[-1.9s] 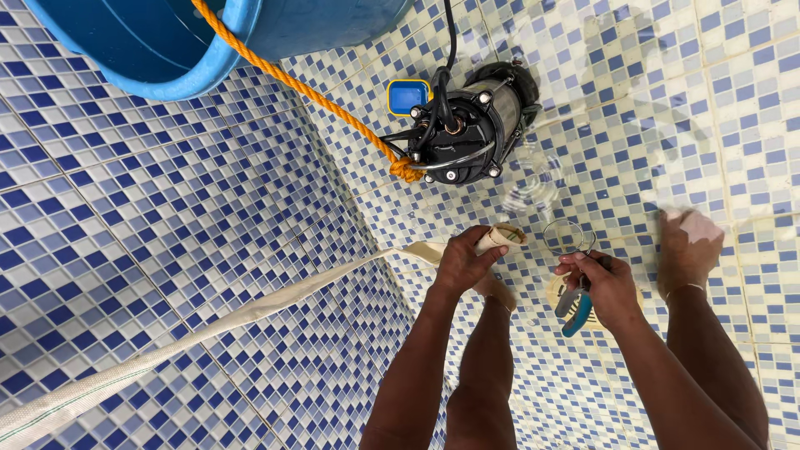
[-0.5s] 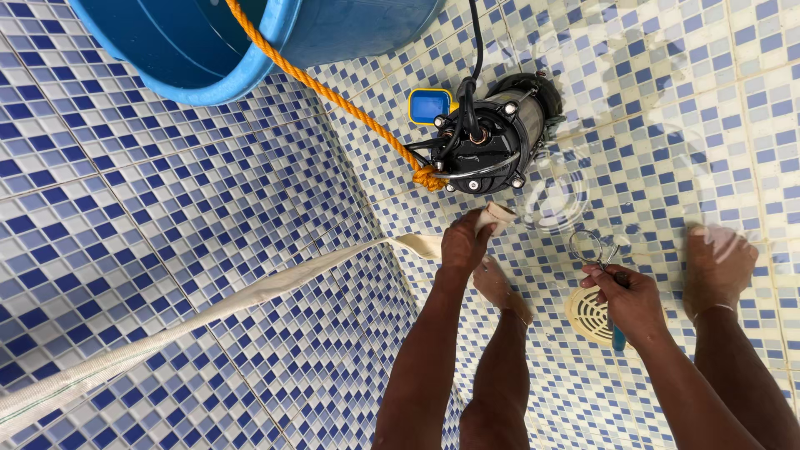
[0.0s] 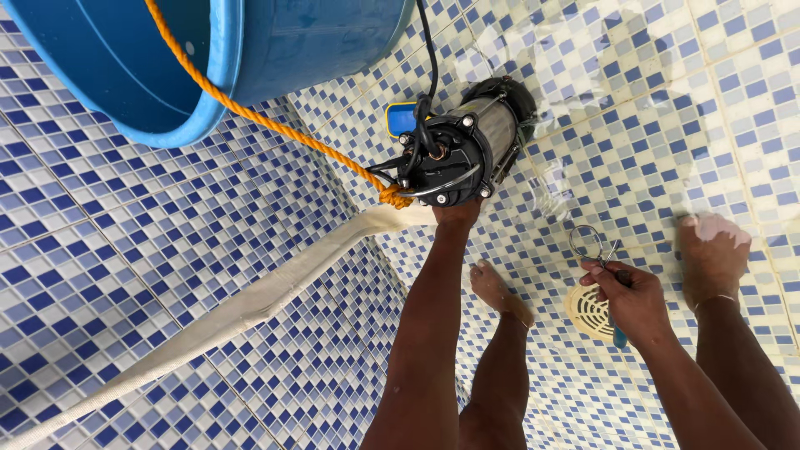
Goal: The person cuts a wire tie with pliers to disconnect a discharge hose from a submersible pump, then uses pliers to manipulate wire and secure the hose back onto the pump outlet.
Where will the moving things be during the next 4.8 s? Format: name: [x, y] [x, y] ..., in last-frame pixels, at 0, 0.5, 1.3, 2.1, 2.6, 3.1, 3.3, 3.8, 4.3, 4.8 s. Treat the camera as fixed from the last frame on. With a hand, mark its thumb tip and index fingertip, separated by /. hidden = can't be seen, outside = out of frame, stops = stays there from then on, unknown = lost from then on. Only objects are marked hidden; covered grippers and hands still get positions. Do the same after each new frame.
white flat discharge hose: [250, 306] [248, 301] [252, 286] [244, 300] [237, 292] [231, 272] [233, 264] [231, 275] [224, 282] [238, 281]
looped metal wire tie: [590, 246] [592, 239] [598, 232] [587, 227] [589, 223] [590, 226] [600, 220] [584, 222] hidden hidden
teal-handled pliers: [618, 323] [618, 311] [626, 296] [608, 291] [604, 285] [612, 284] [619, 278] [550, 247] [500, 224] [463, 207]
left hand: [484, 185]/[466, 165] [491, 186]/[468, 173] [456, 176]/[460, 160] [470, 184]/[463, 190] [480, 179]/[471, 187] [487, 165]/[465, 170] [488, 167]/[460, 170] [479, 195]/[472, 184] [433, 190]/[436, 181] [436, 179]/[439, 176]
right hand: [595, 269]/[585, 265] [594, 264]/[584, 262] [597, 257]/[587, 255] [588, 253]/[580, 252] [591, 250]/[583, 250] [594, 252]/[586, 253] [602, 246]/[594, 249] [578, 248]/[586, 243] [529, 211]/[535, 195] [455, 173]/[453, 160]

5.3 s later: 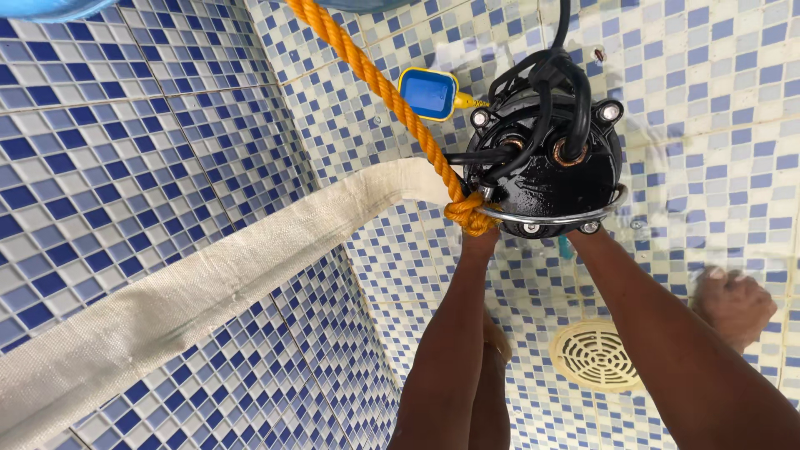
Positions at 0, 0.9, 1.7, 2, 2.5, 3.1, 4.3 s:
white flat discharge hose: [194, 294] [183, 287] [189, 289] [204, 279] [232, 289] [230, 326] [237, 331]
left hand: [499, 202]/[494, 191] [501, 198]/[500, 183] [496, 201]/[510, 184] [507, 209]/[516, 191] [543, 211]/[538, 192] [531, 287]/[523, 264] [533, 313]/[515, 293]
right hand: [529, 178]/[526, 162] [563, 176]/[550, 168] [547, 212]/[546, 196] [550, 216]/[558, 197] [548, 231]/[553, 209] [543, 268]/[556, 228] [557, 230]/[567, 210]

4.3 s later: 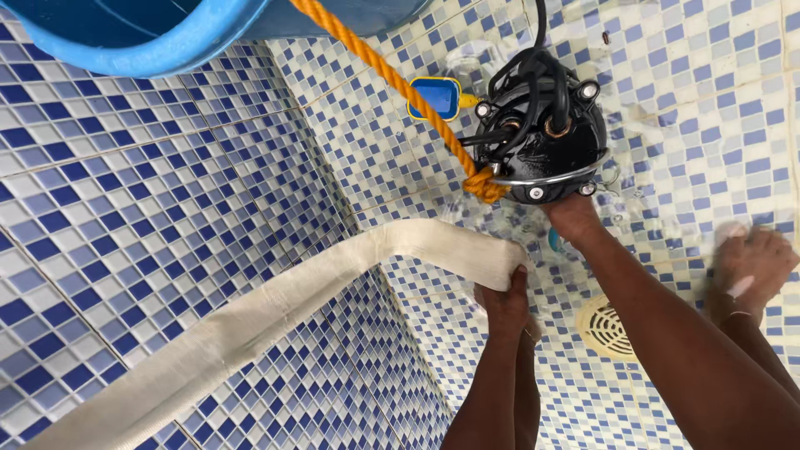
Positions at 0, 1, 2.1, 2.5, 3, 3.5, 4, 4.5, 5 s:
white flat discharge hose: [256, 323] [254, 334] [238, 324] [247, 340] [245, 325] [213, 306] [266, 344] [269, 352] [276, 358]
left hand: [521, 272]/[503, 258] [507, 265]/[506, 231] [481, 218]/[490, 205] [492, 224]/[495, 207] [483, 220]/[492, 204] [463, 206]/[477, 193] [461, 204]/[479, 190] [475, 212]/[484, 194] [488, 201]/[495, 191]
right hand: [532, 195]/[538, 177] [548, 223]/[542, 218] [534, 198]/[534, 194] [530, 199]/[524, 196] [532, 222]/[528, 212] [543, 169]/[528, 168] [518, 208]/[516, 198] [530, 189]/[522, 190] [517, 215]/[521, 207]

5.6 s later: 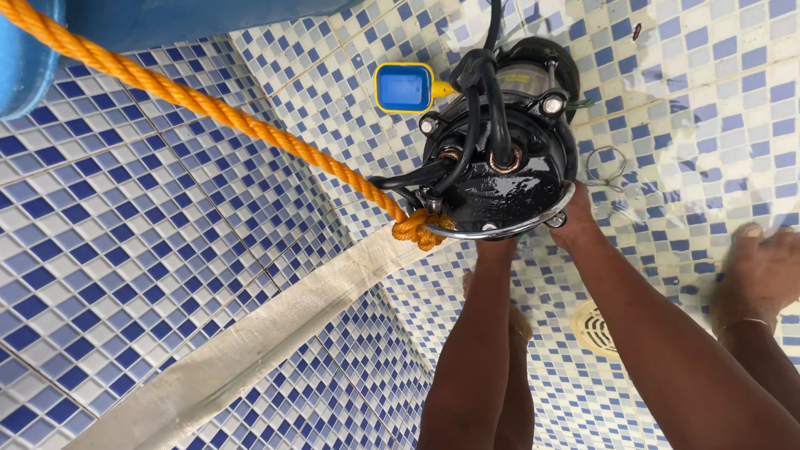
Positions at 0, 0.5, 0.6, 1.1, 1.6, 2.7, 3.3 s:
white flat discharge hose: [250, 347] [231, 349] [249, 350] [220, 337] [230, 336] [185, 376] [185, 376]
looped metal wire tie: [606, 169] [606, 169] [606, 169] [606, 169] [606, 169] [606, 169] [630, 220]
teal-handled pliers: [542, 242] [542, 242] [542, 242] [542, 242] [542, 242] [542, 242] [528, 405]
left hand: [520, 199]/[509, 178] [465, 196]/[481, 175] [465, 196]/[482, 176] [470, 194]/[485, 173] [474, 191]/[489, 171] [545, 266]/[551, 256] [529, 367]/[516, 358]
right hand: [554, 177]/[540, 173] [554, 165]/[533, 162] [546, 162]/[525, 159] [536, 153]/[519, 149] [541, 170]/[527, 163] [580, 247]/[590, 225] [602, 257]/[602, 240]

